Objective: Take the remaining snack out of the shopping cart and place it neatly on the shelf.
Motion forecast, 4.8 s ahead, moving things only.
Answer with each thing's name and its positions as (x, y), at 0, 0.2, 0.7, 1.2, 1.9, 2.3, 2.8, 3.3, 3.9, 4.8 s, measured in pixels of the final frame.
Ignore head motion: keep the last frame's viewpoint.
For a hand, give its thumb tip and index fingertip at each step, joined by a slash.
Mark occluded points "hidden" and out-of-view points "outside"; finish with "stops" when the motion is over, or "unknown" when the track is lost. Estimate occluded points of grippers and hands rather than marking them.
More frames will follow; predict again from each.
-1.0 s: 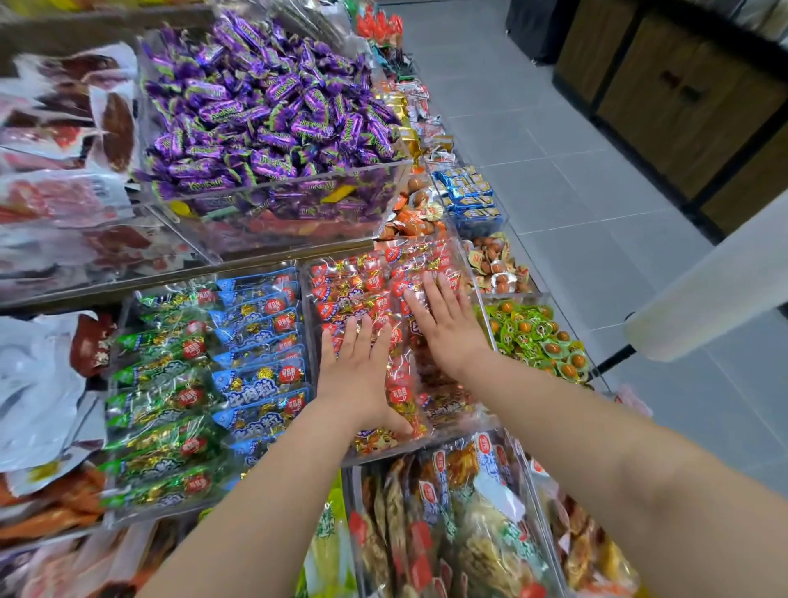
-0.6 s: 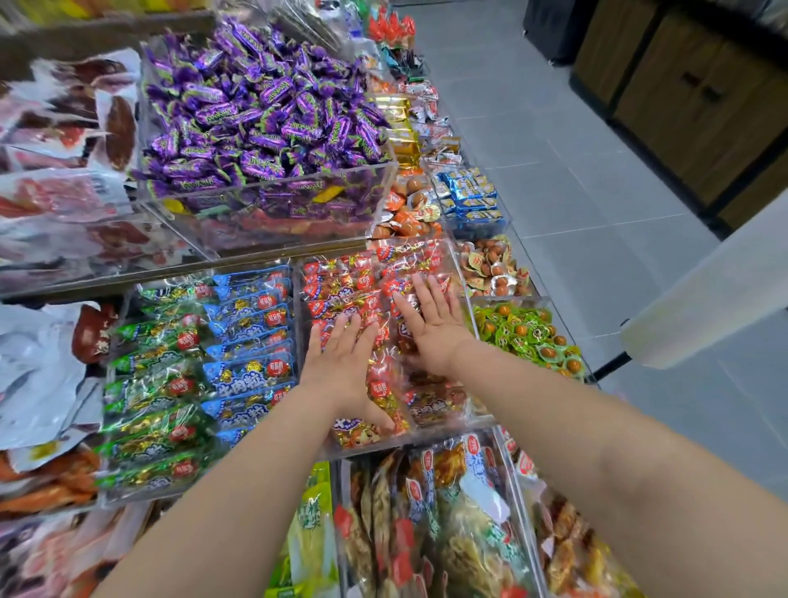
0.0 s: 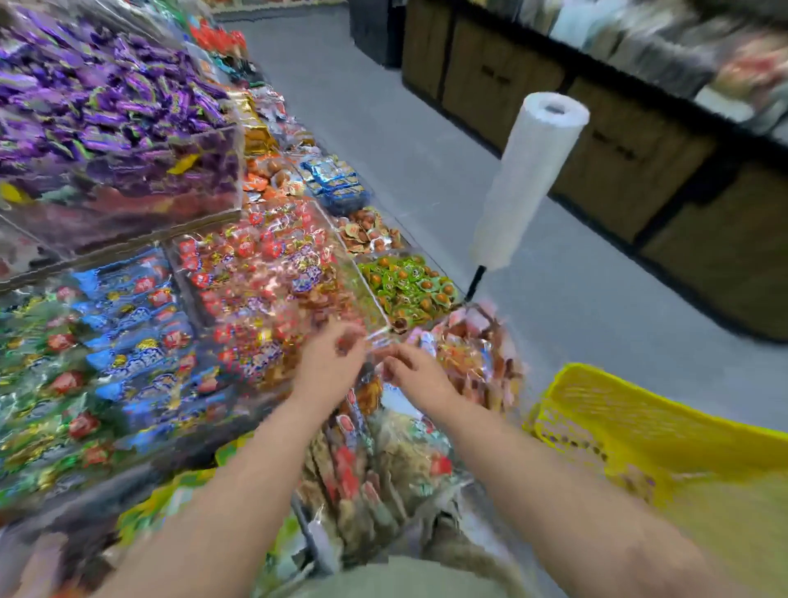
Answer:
red and gold snack packet: hidden (645, 511) (645, 511) (645, 511) (645, 511) (645, 511) (628, 523) (636, 515) (614, 446) (590, 437)
left hand: (364, 349)/(370, 345) (417, 461)/(425, 471) (432, 574)/(431, 585) (535, 590)/outside (593, 432)/(591, 436) (562, 404)/(543, 390) (536, 402)/(537, 414) (542, 405)/(548, 413) (614, 440)/(610, 438) (588, 432)/(583, 430)
right hand: (393, 366)/(380, 365) (489, 475)/(478, 464) outside outside (745, 575)/(740, 574) (661, 512)/(649, 513) (614, 514)/(641, 521) (633, 519)/(646, 518) (635, 456)/(629, 440) (629, 479)/(639, 491)

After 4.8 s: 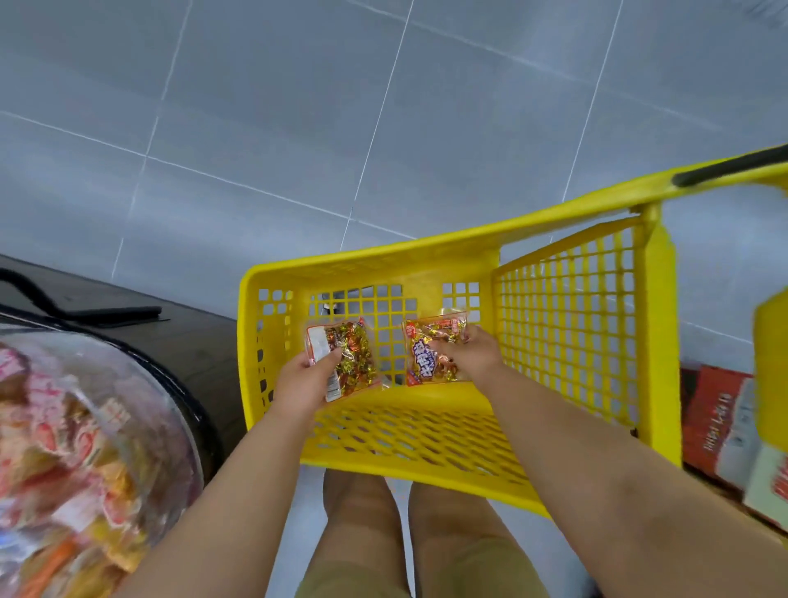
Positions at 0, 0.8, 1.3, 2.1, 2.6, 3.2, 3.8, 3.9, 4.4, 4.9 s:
red and gold snack packet: (341, 358) outside outside hidden hidden hidden outside outside outside outside
red and gold snack packet: (436, 348) (108, 543) outside outside outside outside stops
left hand: (339, 346)/(335, 345) outside outside unknown
right hand: (428, 341)/(447, 337) (155, 569)/(146, 495) outside unknown

